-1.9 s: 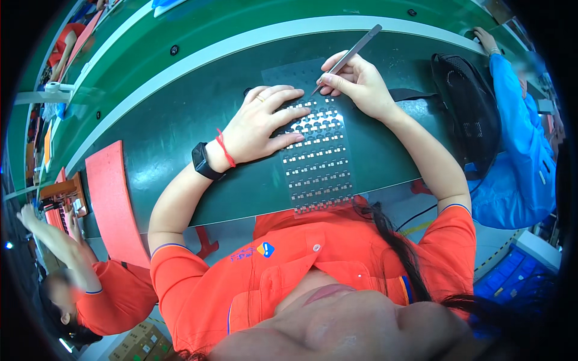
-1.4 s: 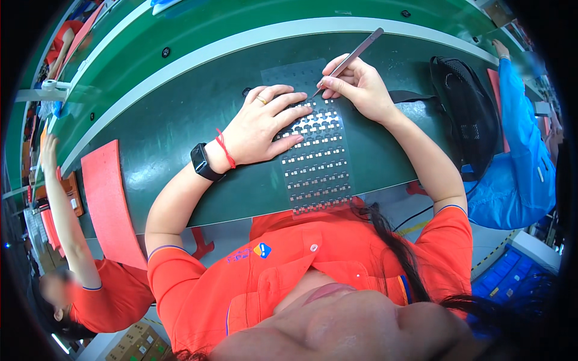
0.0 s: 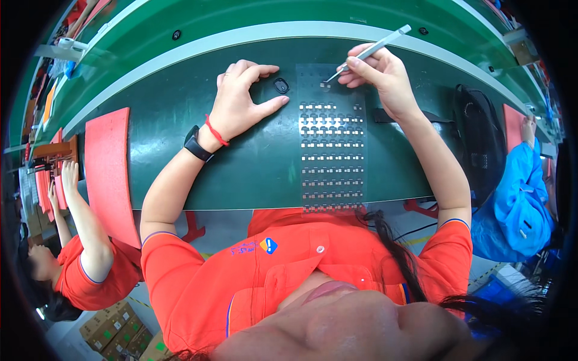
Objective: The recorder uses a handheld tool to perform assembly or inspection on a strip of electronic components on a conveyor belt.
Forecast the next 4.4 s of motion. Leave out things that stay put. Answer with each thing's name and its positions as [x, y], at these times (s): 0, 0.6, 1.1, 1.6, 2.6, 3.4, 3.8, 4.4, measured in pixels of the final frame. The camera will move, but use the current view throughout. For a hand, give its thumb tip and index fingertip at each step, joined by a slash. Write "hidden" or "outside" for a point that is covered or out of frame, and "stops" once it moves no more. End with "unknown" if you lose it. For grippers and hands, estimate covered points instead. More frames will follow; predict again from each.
metal tweezers: [368, 52] [330, 47] [330, 47] [330, 48] [331, 50] [310, 36] [325, 8] [373, 59]
small black plastic housing: [281, 85] [283, 86] [284, 86] [285, 84] [287, 84] [289, 81] [285, 84] [264, 37]
tiny flexible circuit piece: [325, 85] [286, 86] [286, 88] [287, 88] [288, 89] [291, 88] hidden hidden
left hand: [282, 100]/[277, 72] [280, 98]/[285, 79] [283, 100]/[287, 81] [283, 99]/[288, 81] [284, 101]/[288, 81] [283, 97]/[287, 88] [287, 99]/[286, 91] [265, 49]/[265, 44]
right hand: [352, 59]/[348, 54] [307, 60]/[305, 55] [306, 62]/[305, 57] [306, 63]/[305, 58] [305, 68]/[305, 61] [295, 63]/[296, 58] [303, 22]/[301, 17] [359, 74]/[351, 61]

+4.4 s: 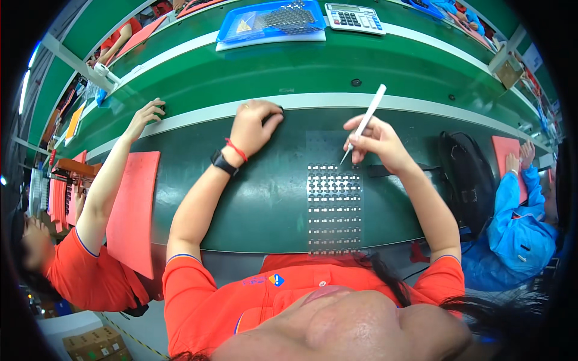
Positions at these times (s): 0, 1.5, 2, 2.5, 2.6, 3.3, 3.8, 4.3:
metal tweezers: [364, 123] [366, 135] [369, 134] [368, 137] [368, 136] [367, 135] [372, 119] [333, 115]
small black plastic housing: [280, 109] [220, 92] stops
small black plastic housing: [356, 82] [302, 127] [292, 147] stops
tiny flexible circuit piece: hidden hidden hidden hidden hidden hidden [335, 144] [301, 144]
left hand: [280, 117]/[279, 112] [308, 134]/[302, 121] [331, 199]/[336, 174] [330, 200]/[337, 177] [329, 200]/[336, 176] [326, 198]/[337, 176] [288, 157]/[284, 130] [295, 158]/[295, 137]
right hand: [353, 137]/[347, 126] [354, 146]/[349, 138] [352, 148]/[351, 137] [350, 150]/[350, 145] [350, 149]/[350, 144] [349, 148]/[348, 145] [359, 124]/[357, 117] [320, 119]/[321, 114]

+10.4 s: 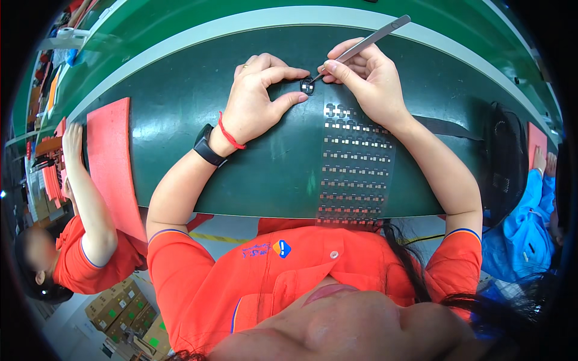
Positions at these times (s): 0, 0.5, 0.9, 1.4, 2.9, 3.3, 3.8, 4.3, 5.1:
metal tweezers: [361, 46] [356, 43] [392, 26] [415, 69] [399, 73] [404, 71] [409, 71] [356, 54] [355, 57]
small black plastic housing: [307, 87] [303, 89] [307, 86] outside [208, 7] stops
small black plastic housing: [416, 7] [416, 7] [416, 7] [416, 7] [416, 7] [416, 7] [299, 22] [298, 112] [303, 109]
tiny flexible circuit piece: hidden hidden hidden hidden [350, 108] [355, 98] [360, 97] [305, 102] [305, 105]
left hand: [299, 95]/[305, 74] [300, 97]/[305, 88] [303, 93]/[305, 84] [244, 0]/outside unknown
right hand: [331, 63]/[331, 53] [330, 62]/[329, 53] [357, 40]/[357, 27] [390, 78]/[388, 67] [374, 86]/[373, 77] [390, 74]/[386, 66] [393, 75]/[388, 66] [335, 66]/[332, 61] [330, 73]/[328, 67]

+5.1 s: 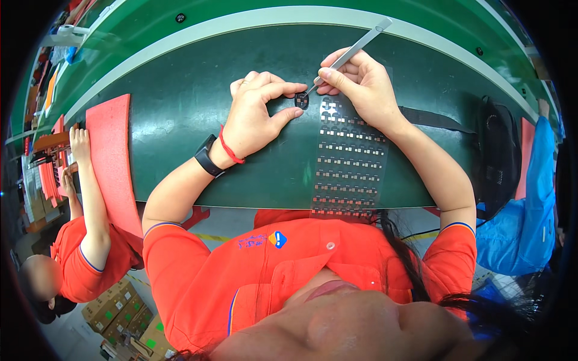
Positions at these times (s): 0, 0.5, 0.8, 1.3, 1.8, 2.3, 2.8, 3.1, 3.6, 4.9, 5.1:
metal tweezers: [350, 54] [351, 54] [350, 55] [351, 55] [350, 54] [350, 55] [352, 56] [352, 59] [351, 61] [387, 65] [392, 65]
small black plastic housing: [301, 100] [303, 100] [303, 99] [301, 100] [301, 100] [300, 100] [300, 99] [300, 100] [299, 98] [195, 9] [195, 9]
right hand: [326, 69]/[324, 63] [326, 70]/[324, 63] [325, 71]/[323, 64] [325, 71]/[324, 63] [325, 70]/[324, 62] [323, 71]/[323, 63] [324, 76]/[323, 67] [324, 78]/[323, 68] [325, 81]/[322, 73] [366, 79]/[365, 71] [369, 81]/[368, 73]

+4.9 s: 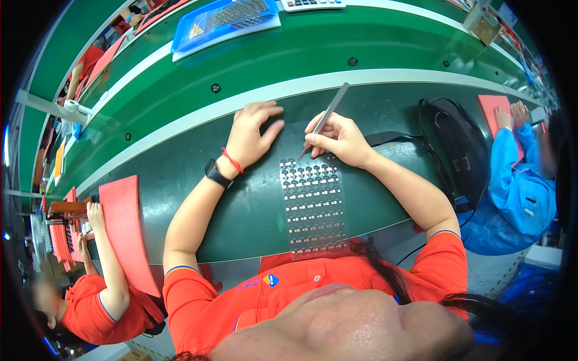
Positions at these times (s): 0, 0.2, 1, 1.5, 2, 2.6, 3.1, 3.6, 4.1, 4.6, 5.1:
metal tweezers: [325, 118] [328, 116] [329, 121] [317, 121] [319, 120] [320, 119] [318, 122] [317, 124] [318, 121] [294, 119] [295, 120]
small black plastic housing: [352, 61] [352, 61] [285, 99] hidden hidden hidden hidden hidden [259, 164] [265, 164] [265, 165]
tiny flexible circuit piece: hidden hidden hidden hidden hidden hidden hidden [288, 162] [286, 156] [266, 164] [265, 165]
left hand: [282, 123]/[280, 109] [312, 82]/[306, 70] [292, 103]/[293, 93] [263, 175]/[272, 161] [282, 188]/[287, 165] [288, 187]/[290, 165] [280, 188]/[287, 166] [280, 189]/[288, 169] [268, 180]/[260, 154] [265, 174]/[262, 159] [265, 174]/[264, 160]
right hand: [311, 135]/[310, 129] [312, 137]/[311, 131] [312, 139]/[311, 131] [299, 137]/[298, 129] [303, 134]/[301, 128] [306, 129]/[304, 125] [304, 133]/[302, 126] [301, 137]/[300, 131] [306, 128]/[303, 124] [280, 133]/[279, 129] [280, 135]/[278, 131]

